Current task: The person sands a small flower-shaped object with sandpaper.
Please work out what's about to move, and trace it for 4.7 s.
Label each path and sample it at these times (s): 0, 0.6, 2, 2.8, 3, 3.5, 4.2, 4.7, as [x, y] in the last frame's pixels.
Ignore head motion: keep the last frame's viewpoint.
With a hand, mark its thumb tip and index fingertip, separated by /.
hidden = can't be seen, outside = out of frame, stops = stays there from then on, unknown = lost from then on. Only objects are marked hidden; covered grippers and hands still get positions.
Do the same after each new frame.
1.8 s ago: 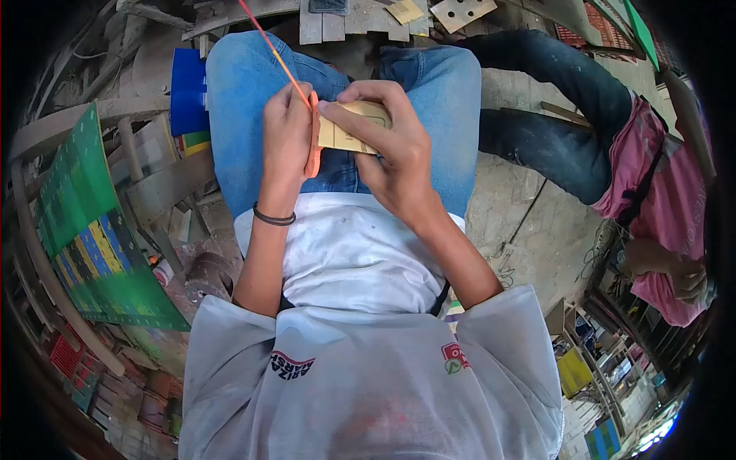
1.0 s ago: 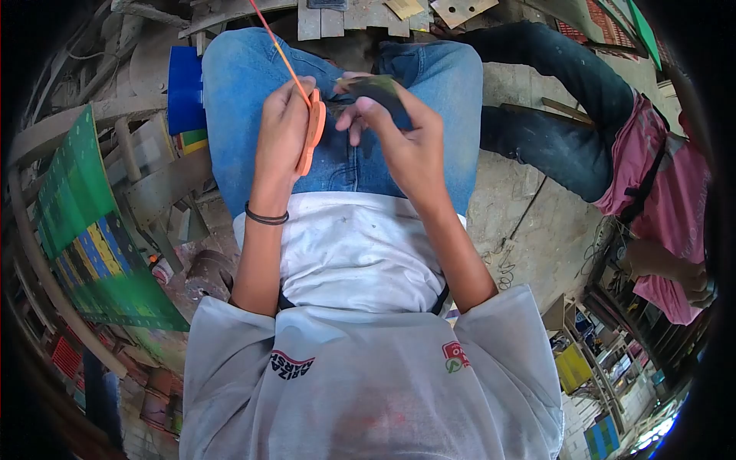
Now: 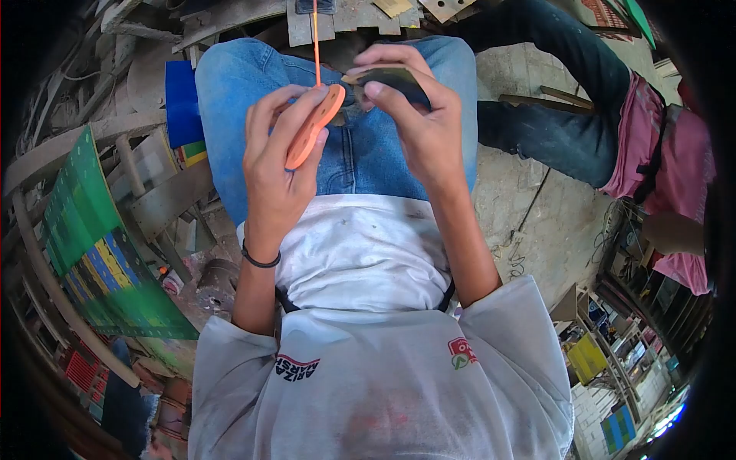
orange flower-shaped piece with holes on a thin stick: [315, 127] [311, 144] [313, 139] [307, 143] [308, 140] [318, 133] stops
folded sandpaper, dark with yellow backing: [389, 85] [392, 102] [383, 119] [371, 140] [374, 140] [395, 91] [385, 118] [389, 108]
left hand: [323, 125]/[327, 92] [318, 134]/[327, 107] [323, 133]/[327, 107] [323, 133]/[324, 108] [325, 131]/[325, 106] [325, 133]/[332, 106] stops
right hand: [372, 85]/[359, 63] [376, 107]/[364, 82] [368, 121]/[351, 102] [370, 134]/[339, 116] [374, 133]/[342, 114] [399, 99]/[378, 83] [371, 121]/[354, 98] [374, 116]/[357, 93]

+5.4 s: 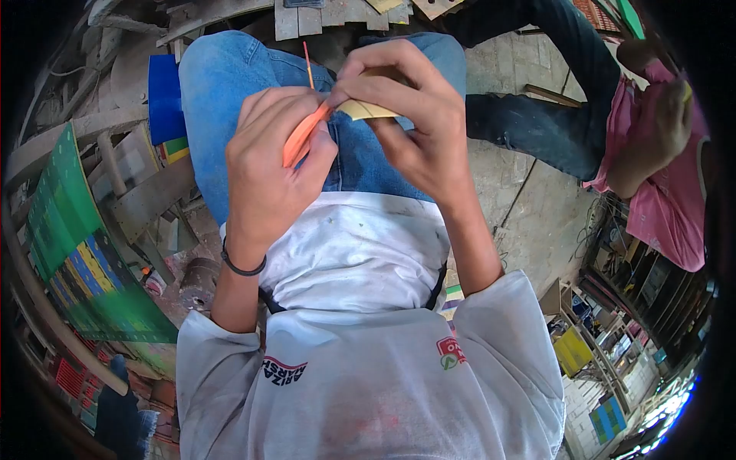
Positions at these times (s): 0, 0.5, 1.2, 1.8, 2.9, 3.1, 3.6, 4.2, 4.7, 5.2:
orange flower-shaped piece with holes on a thin stick: [304, 135] [300, 142] [313, 127] [323, 133] [330, 122] [334, 124] [332, 119] [330, 127] [335, 137] [339, 140]
folded sandpaper, dark with yellow backing: [368, 109] [362, 122] [405, 101] [373, 140] [372, 140] [406, 116] [379, 137] [380, 153] [399, 150] [401, 153]
left hand: [317, 128]/[320, 103] [324, 134]/[321, 116] [320, 130]/[334, 86] [321, 130]/[350, 71] [327, 118]/[356, 62] [329, 120]/[358, 70] [329, 116]/[360, 61] [327, 123]/[359, 67] [332, 128]/[363, 77] [342, 136]/[371, 87]
right hand: [360, 116]/[336, 90] [360, 124]/[332, 106] [383, 117]/[374, 88] [360, 145]/[347, 113] [386, 140]/[349, 104] [369, 136]/[354, 112] [375, 146]/[350, 106] [372, 152]/[350, 118] [365, 159]/[359, 136] [365, 159]/[364, 131]

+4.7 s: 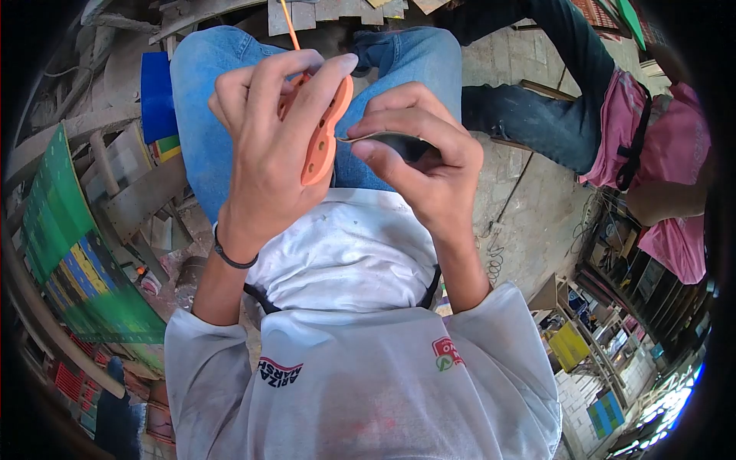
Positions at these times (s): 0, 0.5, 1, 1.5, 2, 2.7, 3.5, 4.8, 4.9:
orange flower-shaped piece with holes on a thin stick: [327, 131] [331, 134] [314, 131] [312, 137] [299, 145] [280, 145] [274, 130] [259, 115] [270, 115]
folded sandpaper, dark with yellow backing: [393, 144] [396, 147] [398, 159] [386, 138] [371, 112] [381, 120] [389, 129] [400, 158] [394, 126]
left hand: [323, 122]/[355, 68] [334, 130]/[363, 79] [311, 122]/[339, 71] [317, 132]/[336, 81] [300, 141]/[317, 96] [293, 136]/[298, 105] [233, 115]/[273, 82] [241, 84]/[257, 75] [262, 85]/[280, 74]
right hand: [358, 154]/[351, 129] [358, 153]/[356, 124] [385, 155]/[362, 125] [372, 148]/[347, 106] [364, 121]/[333, 90] [354, 116]/[327, 95] [361, 136]/[346, 105] [381, 188]/[352, 164] [373, 146]/[356, 119]

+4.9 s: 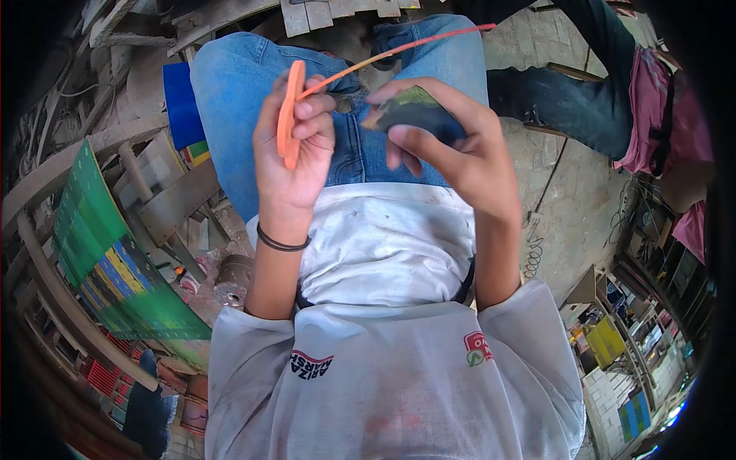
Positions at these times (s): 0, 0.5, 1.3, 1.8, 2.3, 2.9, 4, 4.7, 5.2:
orange flower-shaped piece with holes on a thin stick: [291, 115] [342, 122] [318, 121] [322, 136] [313, 134] [299, 130] [286, 113] [276, 109] [266, 99]
folded sandpaper, dark with yellow backing: [414, 116] [405, 78] [400, 86] [377, 93] [370, 92] [380, 110] [364, 146] [331, 173] [313, 163]
left hand: [279, 86]/[296, 74] [306, 94]/[368, 82] [250, 97]/[347, 76] [257, 95]/[357, 80] [245, 94]/[348, 83] [230, 106]/[327, 78] [219, 111]/[254, 86] [223, 104]/[273, 80] [221, 98]/[268, 75]
right hand: [394, 138]/[375, 112] [367, 92]/[362, 70] [368, 102]/[366, 83] [385, 97]/[342, 77] [380, 94]/[334, 80] [387, 114]/[344, 83] [382, 157]/[330, 125] [341, 180]/[294, 159] [318, 170]/[272, 153]

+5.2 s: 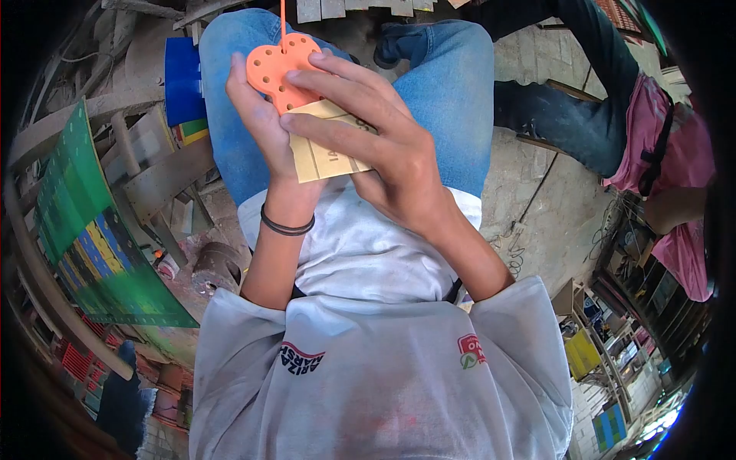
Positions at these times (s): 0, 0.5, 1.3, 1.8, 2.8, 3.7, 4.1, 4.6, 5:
orange flower-shaped piece with holes on a thin stick: [283, 74] [300, 69] [332, 119] [324, 114] [318, 94] [307, 92] [321, 88] [370, 71] [361, 81]
folded sandpaper, dark with yellow backing: [331, 141] [333, 121] [343, 83] [340, 77] [386, 77] [439, 75] [401, 75] [420, 107] [425, 74]
left hand: [235, 66]/[288, 49] [243, 57]/[307, 47] [291, 56]/[348, 45] [279, 60]/[328, 50] [253, 75]/[304, 41] [244, 61]/[325, 35] [267, 61]/[321, 44] [294, 71]/[318, 60] [308, 78]/[323, 67]
right hand: [334, 150]/[292, 124] [342, 135]/[297, 109] [354, 110]/[312, 71] [341, 99]/[312, 51] [365, 92]/[344, 51] [424, 68]/[409, 46] [361, 118]/[360, 88] [403, 73]/[388, 71] [391, 84]/[395, 53]

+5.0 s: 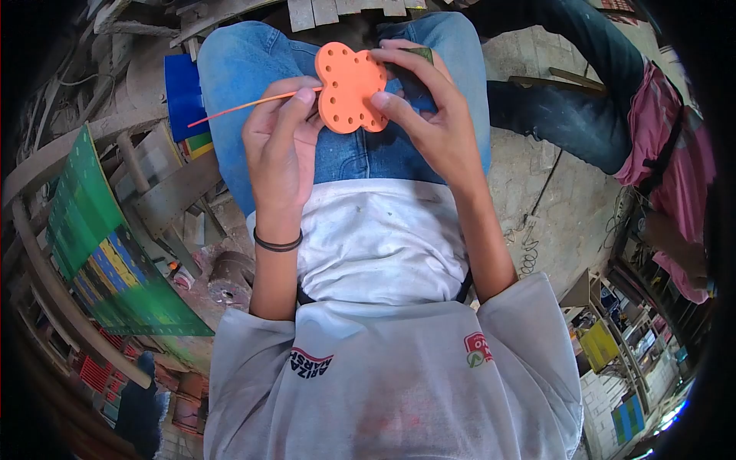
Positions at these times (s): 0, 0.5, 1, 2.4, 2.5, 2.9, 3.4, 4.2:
orange flower-shaped piece with holes on a thin stick: [351, 89] [356, 95] [393, 109] [434, 157] [436, 160] [432, 162] [439, 166] [454, 99]
folded sandpaper, dark with yellow backing: [414, 76] [459, 170] hidden hidden hidden hidden hidden hidden
left hand: [298, 92]/[312, 79] [290, 106]/[307, 88] [338, 101]/[355, 92] [366, 159]/[367, 150] [365, 161]/[367, 151] [380, 167]/[378, 177] [374, 169]/[387, 158] [187, 42]/[227, 5]
right hand: [381, 90]/[383, 57] [447, 182]/[441, 157] [385, 164]/[398, 52] [408, 223]/[391, 117] [411, 232]/[398, 119] [415, 223]/[391, 126] [420, 223]/[401, 136] [508, 91]/[413, 43]

